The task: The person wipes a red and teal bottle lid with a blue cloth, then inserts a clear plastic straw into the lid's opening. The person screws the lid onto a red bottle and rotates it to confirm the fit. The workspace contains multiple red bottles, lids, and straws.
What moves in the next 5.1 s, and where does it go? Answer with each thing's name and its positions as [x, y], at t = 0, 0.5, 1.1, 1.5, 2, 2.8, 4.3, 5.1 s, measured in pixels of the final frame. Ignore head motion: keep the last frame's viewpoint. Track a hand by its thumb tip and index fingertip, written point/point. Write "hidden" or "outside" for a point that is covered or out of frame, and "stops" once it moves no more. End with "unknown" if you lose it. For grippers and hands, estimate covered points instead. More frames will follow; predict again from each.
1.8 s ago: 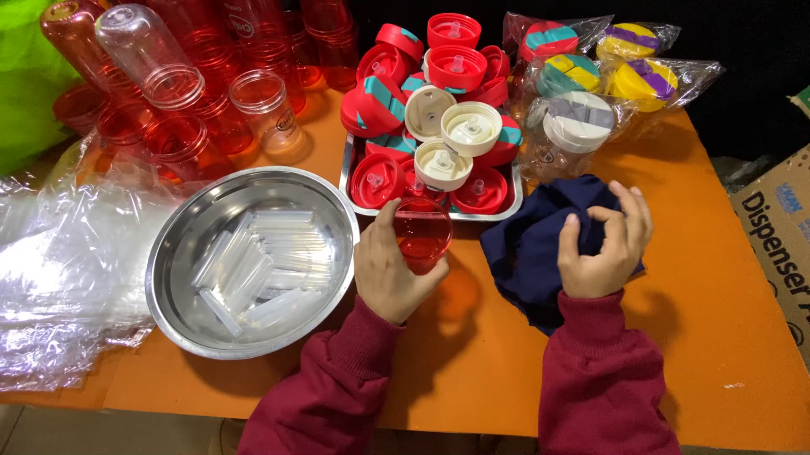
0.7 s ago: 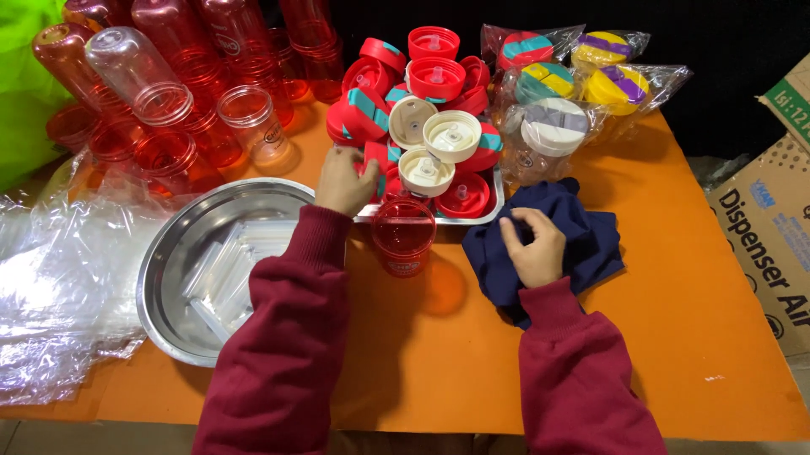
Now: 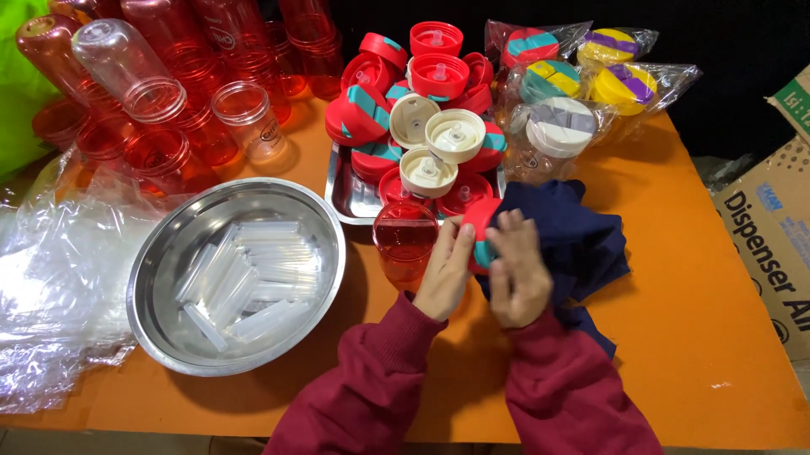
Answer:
red and teal bottle lid: [482, 234] [477, 239] [486, 243] [476, 226] [465, 230] [481, 258] [495, 265] [476, 256]
left hand: [460, 226]/[473, 223] [453, 237]/[472, 220] [458, 242]/[470, 223] [438, 234]/[458, 215] [448, 244]/[469, 222] [486, 262]/[500, 241] [491, 274]/[506, 255] [487, 260]/[487, 236]
right hand: [499, 258]/[490, 228] [495, 272]/[495, 221] [506, 286]/[521, 209] [459, 321]/[464, 257] [463, 288]/[470, 244] [498, 280]/[491, 248] [516, 256]/[493, 230] [494, 278]/[504, 246]

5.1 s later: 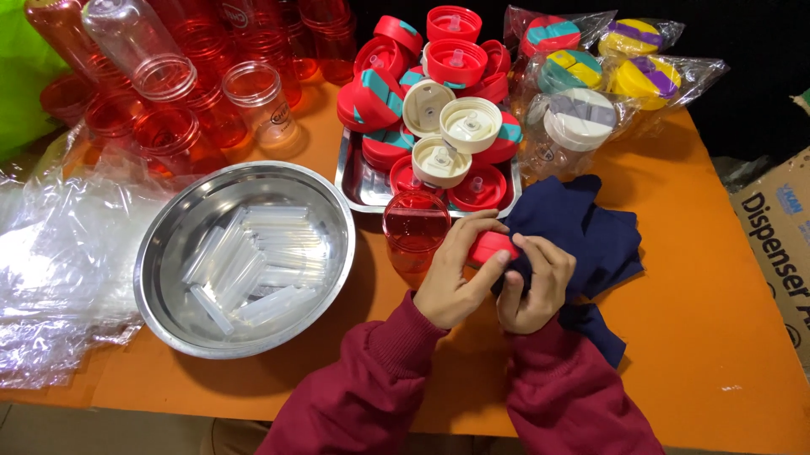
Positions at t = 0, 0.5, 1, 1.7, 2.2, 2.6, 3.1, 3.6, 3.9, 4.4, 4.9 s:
red and teal bottle lid: [494, 249] [500, 237] [488, 255] [511, 248] [512, 243] [520, 252] [518, 250] [489, 266] [514, 252] [504, 259] [517, 244]
left hand: [505, 253]/[505, 229] [487, 243]/[484, 231] [501, 265]/[493, 251] [502, 260]/[498, 255] [498, 255]/[495, 252] [506, 279]/[518, 240] [503, 263]/[506, 261] [498, 275]/[516, 259] [502, 263]/[505, 263] [505, 265]/[508, 264] [497, 253]/[500, 255]
right hand: [510, 272]/[521, 239] [556, 236]/[532, 206] [511, 264]/[500, 229] [546, 252]/[544, 212] [553, 241]/[511, 226] [534, 248]/[544, 215] [564, 253]/[550, 203] [529, 273]/[506, 234] [567, 237]/[541, 197] [516, 264]/[528, 228] [513, 261]/[550, 213]

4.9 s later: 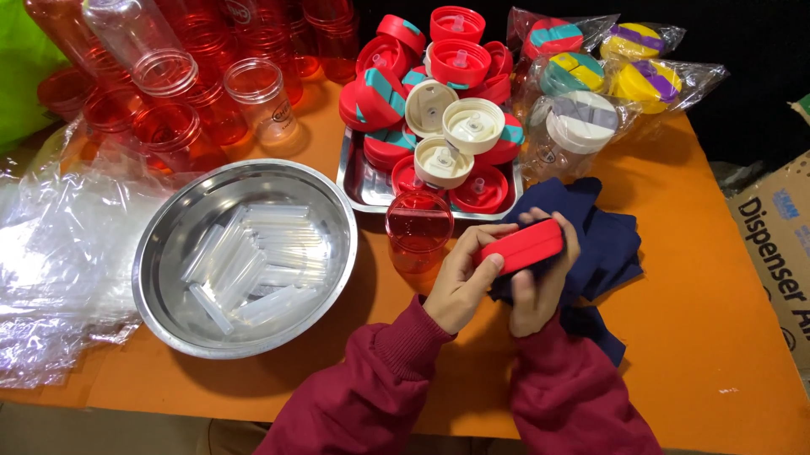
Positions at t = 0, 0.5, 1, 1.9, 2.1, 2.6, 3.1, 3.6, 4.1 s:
red and teal bottle lid: [521, 246] [524, 247] [545, 250] [509, 247] [506, 235] [519, 254] [489, 234] [471, 220] [508, 245]
left hand: [501, 256]/[505, 257] [491, 256]/[498, 263] [517, 288]/[525, 270] [507, 262]/[509, 241] [491, 244]/[497, 223] [514, 269]/[515, 248] [472, 241]/[481, 228] [443, 221]/[452, 208] [467, 232]/[487, 227]
right hand: [518, 263]/[555, 216] [539, 261]/[564, 217] [528, 255]/[573, 212] [503, 275]/[524, 206] [546, 254]/[538, 205] [561, 256]/[537, 219] [501, 278]/[506, 238] [484, 280]/[485, 242] [557, 268]/[561, 214]

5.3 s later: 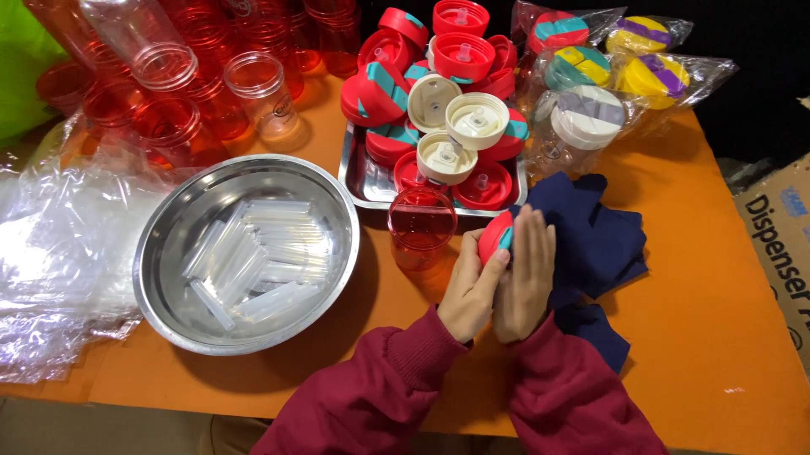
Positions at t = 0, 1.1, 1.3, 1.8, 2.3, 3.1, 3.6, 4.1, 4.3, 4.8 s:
red and teal bottle lid: [497, 240] [539, 264] [529, 260] [520, 252] [520, 223] [519, 229] [514, 243] [509, 253] [500, 245] [525, 254]
left hand: [502, 250]/[502, 233] [532, 276]/[536, 273] [522, 277]/[536, 269] [508, 289]/[533, 272] [497, 257]/[513, 230] [527, 276]/[535, 271] [489, 239]/[496, 198] [484, 232]/[496, 202] [460, 233]/[471, 200] [490, 249]/[487, 228]
right hand: [510, 266]/[521, 218] [554, 245]/[597, 204] [556, 255]/[586, 210] [550, 241]/[535, 208] [541, 240]/[550, 208] [534, 233]/[526, 232] [523, 222]/[527, 238] [538, 242]/[549, 211] [526, 264]/[552, 227] [548, 228]/[544, 204]

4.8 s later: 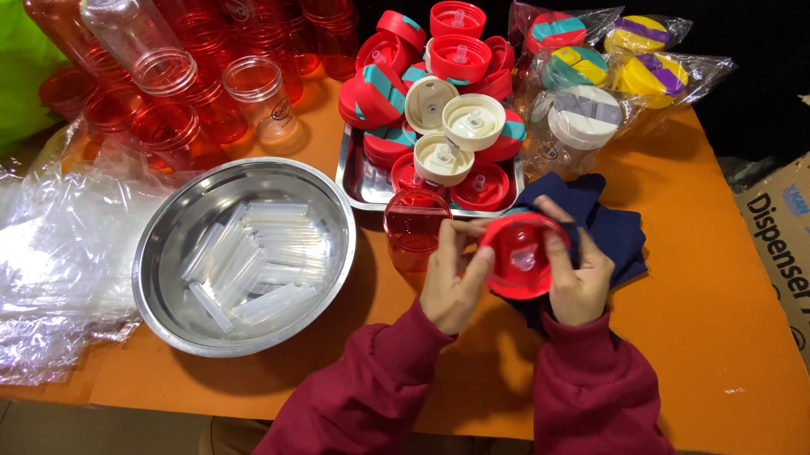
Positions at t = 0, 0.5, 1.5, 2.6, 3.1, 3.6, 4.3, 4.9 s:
red and teal bottle lid: [524, 255] [488, 259] [494, 257] [499, 263] [487, 249] [479, 236] [472, 229] [473, 230]
dark blue cloth: [586, 241] [575, 251] [577, 254] [579, 245] [576, 251] [561, 247] [568, 254] [569, 255]
left hand: [488, 250]/[486, 229] [452, 234]/[468, 210] [459, 250]/[466, 225] [487, 243]/[487, 207] [462, 261]/[458, 221] [455, 232]/[456, 199] [449, 233]/[446, 201] [445, 236]/[445, 202]
right hand: [547, 228]/[543, 205] [511, 257]/[514, 224] [524, 254]/[521, 227] [512, 240]/[518, 234] [521, 251]/[510, 288] [594, 232]/[589, 232] [470, 326]/[460, 264] [481, 330]/[493, 267]

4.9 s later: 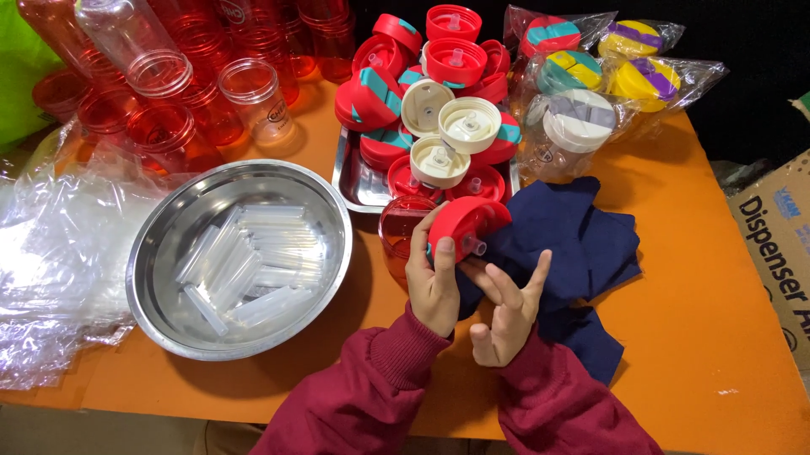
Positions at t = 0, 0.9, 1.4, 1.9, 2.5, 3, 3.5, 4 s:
left hand: [440, 237]/[440, 204] [439, 234]/[440, 205] [442, 237]/[443, 205] [439, 235]/[440, 204] [425, 229]/[429, 197] [446, 241]/[444, 207] [431, 233]/[431, 199] [436, 237]/[437, 202]
right hand: [476, 331]/[488, 268] [469, 331]/[476, 260] [470, 337]/[476, 262] [465, 330]/[474, 258] [495, 272]/[476, 252] [476, 291]/[465, 279] [470, 292]/[474, 269] [476, 278]/[481, 272]

